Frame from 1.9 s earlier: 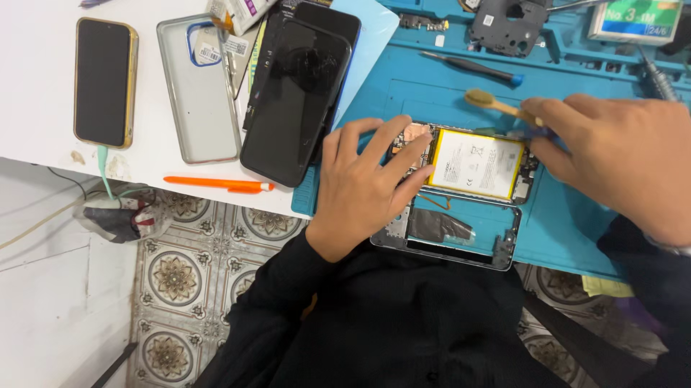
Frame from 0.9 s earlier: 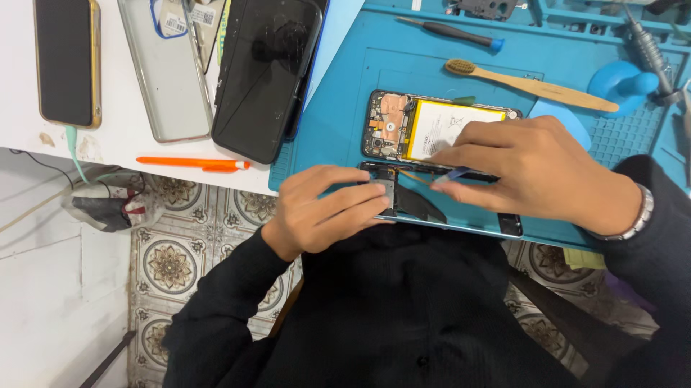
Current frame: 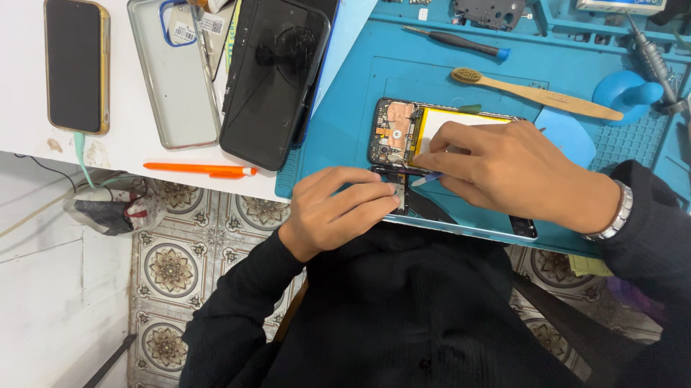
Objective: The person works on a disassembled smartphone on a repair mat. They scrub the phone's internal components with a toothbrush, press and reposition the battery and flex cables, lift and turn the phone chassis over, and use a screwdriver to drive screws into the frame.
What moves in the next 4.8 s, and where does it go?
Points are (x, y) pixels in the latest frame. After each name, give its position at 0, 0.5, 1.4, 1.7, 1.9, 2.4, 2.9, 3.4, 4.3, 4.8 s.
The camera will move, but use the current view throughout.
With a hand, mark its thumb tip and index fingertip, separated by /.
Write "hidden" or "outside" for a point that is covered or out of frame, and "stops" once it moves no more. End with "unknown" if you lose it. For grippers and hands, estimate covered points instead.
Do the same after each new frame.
phone back frame: (451, 212) (432, 220) (441, 210) (442, 210) (440, 210) (442, 209) (436, 211) (436, 208) (446, 205) (445, 206)
blue-handled pry tool: (432, 178) (413, 183) (420, 173) (419, 175) (418, 175) (422, 174) (412, 174) (417, 178) (436, 179) (421, 179)
left hand: (387, 202)/(393, 196) (370, 212)/(372, 206) (378, 202)/(390, 196) (378, 203)/(389, 194) (378, 202)/(390, 195) (380, 205)/(389, 198) (373, 205)/(383, 198) (374, 201)/(383, 193) (380, 194)/(391, 188) (381, 195)/(391, 187)
right hand: (442, 181)/(421, 161) (427, 186)/(392, 158) (430, 170)/(405, 146) (439, 165)/(404, 146) (441, 163)/(401, 147) (451, 160)/(400, 152) (422, 169)/(402, 158) (426, 184)/(400, 158) (429, 177)/(406, 151) (426, 183)/(411, 156)

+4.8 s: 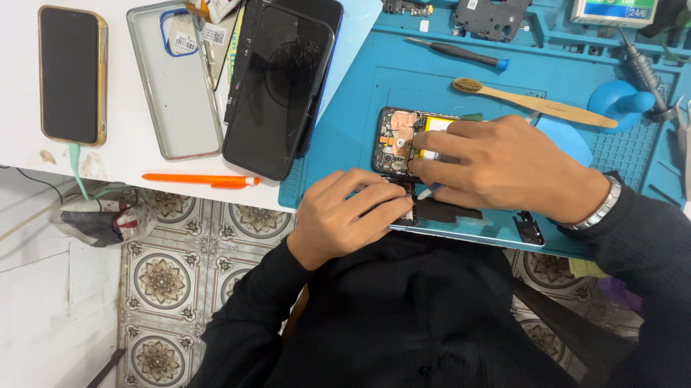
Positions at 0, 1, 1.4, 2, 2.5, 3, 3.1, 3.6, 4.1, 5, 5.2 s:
phone back frame: (458, 216) (459, 217) (457, 218) (464, 223) (456, 224) (451, 224) (453, 226) (465, 227) (469, 220) (492, 221) (503, 202)
blue-handled pry tool: (433, 189) (444, 156) (429, 162) (444, 163) (441, 160) (428, 164) (430, 166) (442, 161) (467, 140) (603, 86) (611, 103)
left hand: (394, 205)/(405, 198) (392, 211)/(406, 201) (390, 211)/(404, 201) (392, 218)/(410, 208) (390, 218)/(402, 207) (385, 219)/(398, 209) (386, 220)/(400, 210) (395, 226)/(411, 212) (397, 221)/(417, 206) (427, 216)/(436, 186) (442, 197)/(442, 154)
right hand: (437, 193)/(423, 166) (444, 155)/(432, 130) (434, 166)/(428, 126) (443, 163)/(432, 134) (439, 159)/(420, 136) (427, 175)/(416, 133) (430, 177)/(420, 138) (446, 161)/(431, 136) (457, 166)/(435, 147) (578, 86)/(568, 40) (585, 119)/(584, 94)

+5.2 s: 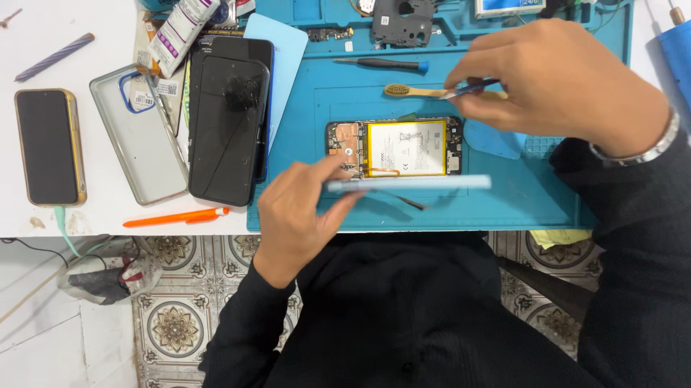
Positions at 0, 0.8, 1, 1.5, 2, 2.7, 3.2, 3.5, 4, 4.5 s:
phone body with yellow-edged battery: (394, 149) (394, 149) (394, 149) (400, 148) (401, 147) (407, 147) (413, 155) (412, 152) (394, 132) (387, 122)
phone back frame: (409, 185) (398, 164) (403, 156) (398, 153) (379, 157) (379, 161) (378, 172) (377, 172) (379, 140) (373, 129)
blue-handled pry tool: (478, 85) (489, 100) (495, 86) (454, 142) (417, 143) (418, 149) (428, 161) (422, 164) (444, 129) (447, 122)
bamboo toothbrush: (443, 94) (443, 94) (454, 80) stops
left hand: (362, 191)/(343, 154) (384, 209)/(336, 124) (384, 195)/(338, 113) (379, 195)/(332, 108) (359, 198)/(311, 117) (354, 202)/(318, 129) (324, 162)/(319, 120) (333, 162)/(327, 124) (318, 141)/(336, 123) (335, 156)/(336, 120)
right hand: (463, 102)/(457, 82) (478, 106)/(485, 85) (477, 95)/(492, 73) (439, 191)/(446, 114) (428, 190)/(433, 119) (429, 195)/(439, 119) (426, 191)/(430, 127) (423, 182)/(425, 117) (435, 172)/(428, 83) (434, 172)/(425, 42)

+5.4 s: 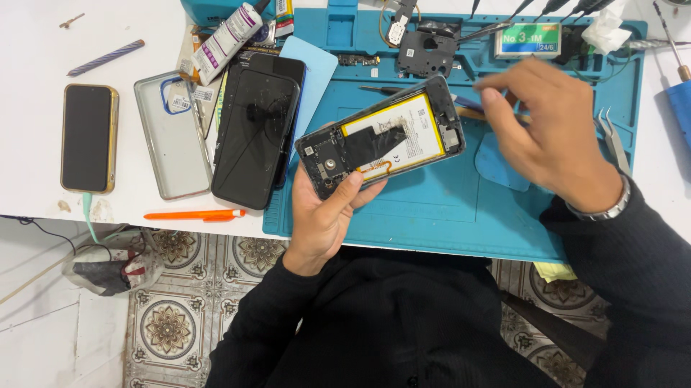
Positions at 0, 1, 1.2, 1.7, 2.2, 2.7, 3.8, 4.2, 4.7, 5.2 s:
phone body with yellow-edged battery: (381, 137) (382, 135) (384, 135) (378, 133) (378, 135) (385, 133) (405, 123) (407, 121) (410, 119) (414, 113)
phone back frame: (379, 139) (380, 138) (382, 137) (376, 136) (376, 138) (383, 135) (403, 126) (405, 124) (408, 122) (412, 116)
blue-handled pry tool: (475, 106) hidden hidden (524, 123) stops
left hand: (356, 174)/(344, 135) (372, 175)/(359, 146) (374, 177)/(360, 150) (368, 173)/(355, 146) (381, 182)/(357, 151) (383, 184)/(361, 148) (395, 193)/(392, 161) (395, 190)/(397, 172) (387, 199)/(395, 167) (388, 194)/(402, 174)
right hand: (483, 103)/(485, 93) (464, 121)/(449, 146) (461, 123)/(460, 148) (465, 132)/(446, 148) (460, 125)/(458, 148) (438, 152)/(433, 123) (433, 161)/(446, 98) (433, 160)/(451, 97) (442, 153)/(451, 83) (446, 144)/(454, 79)

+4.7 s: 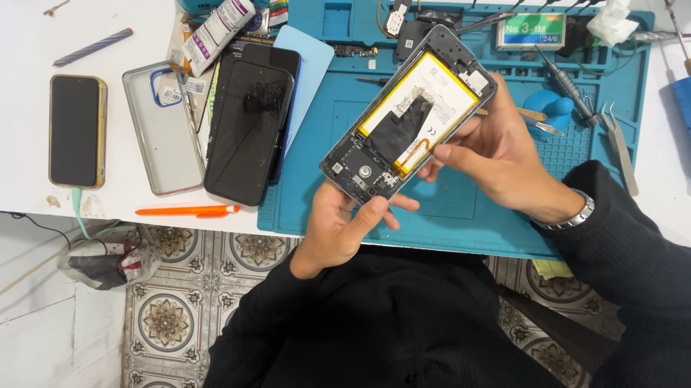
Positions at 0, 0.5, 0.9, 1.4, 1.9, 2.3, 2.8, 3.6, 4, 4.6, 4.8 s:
phone body with yellow-edged battery: (408, 114) (412, 108) (418, 104) (411, 113) (412, 104) (415, 108) (382, 144) (413, 116) (397, 105) (374, 150) (370, 142)
phone back frame: (406, 117) (410, 112) (415, 108) (409, 116) (410, 108) (411, 112) (380, 147) (411, 119) (396, 108) (374, 151) (372, 144)
left hand: (384, 198)/(392, 164) (385, 193)/(399, 171) (389, 189)/(405, 169) (357, 178)/(398, 179) (382, 188)/(388, 167) (361, 178)/(378, 161) (280, 158)/(339, 149) (364, 193)/(368, 156) (377, 193)/(365, 155) (343, 176)/(353, 151) (352, 177)/(355, 149)
right hand: (441, 150)/(452, 76) (446, 141)/(455, 72) (447, 139)/(465, 66) (449, 136)/(448, 71) (499, 84)/(458, 84) (516, 86)/(472, 108) (492, 106)/(431, 128) (455, 142)/(439, 122) (397, 197)/(393, 184) (430, 192)/(408, 170) (416, 200)/(414, 144)

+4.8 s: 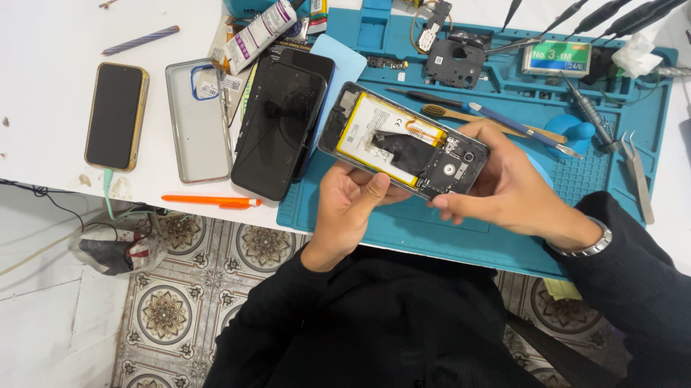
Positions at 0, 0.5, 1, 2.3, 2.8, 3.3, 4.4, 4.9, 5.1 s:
phone body with yellow-edged battery: (404, 144) (412, 150) (415, 147) (430, 127) (427, 136) (430, 146) (416, 156) (428, 142) (426, 144)
phone back frame: (405, 147) (413, 153) (416, 150) (432, 127) (428, 134) (431, 147) (418, 159) (429, 145) (428, 147)
left hand: (384, 175)/(388, 150) (403, 188)/(406, 171) (387, 184)/(408, 172) (404, 184)/(389, 139) (396, 177)/(393, 146) (383, 174)/(383, 156) (406, 194)/(404, 172) (372, 181)/(409, 182) (360, 172)/(389, 165)
right hand: (443, 202)/(445, 150) (435, 197)/(458, 127) (438, 195)/(463, 121) (447, 167)/(500, 124) (447, 171)/(490, 139) (445, 186)/(500, 138) (441, 197)/(468, 129) (449, 188)/(477, 119) (448, 188)/(474, 120)

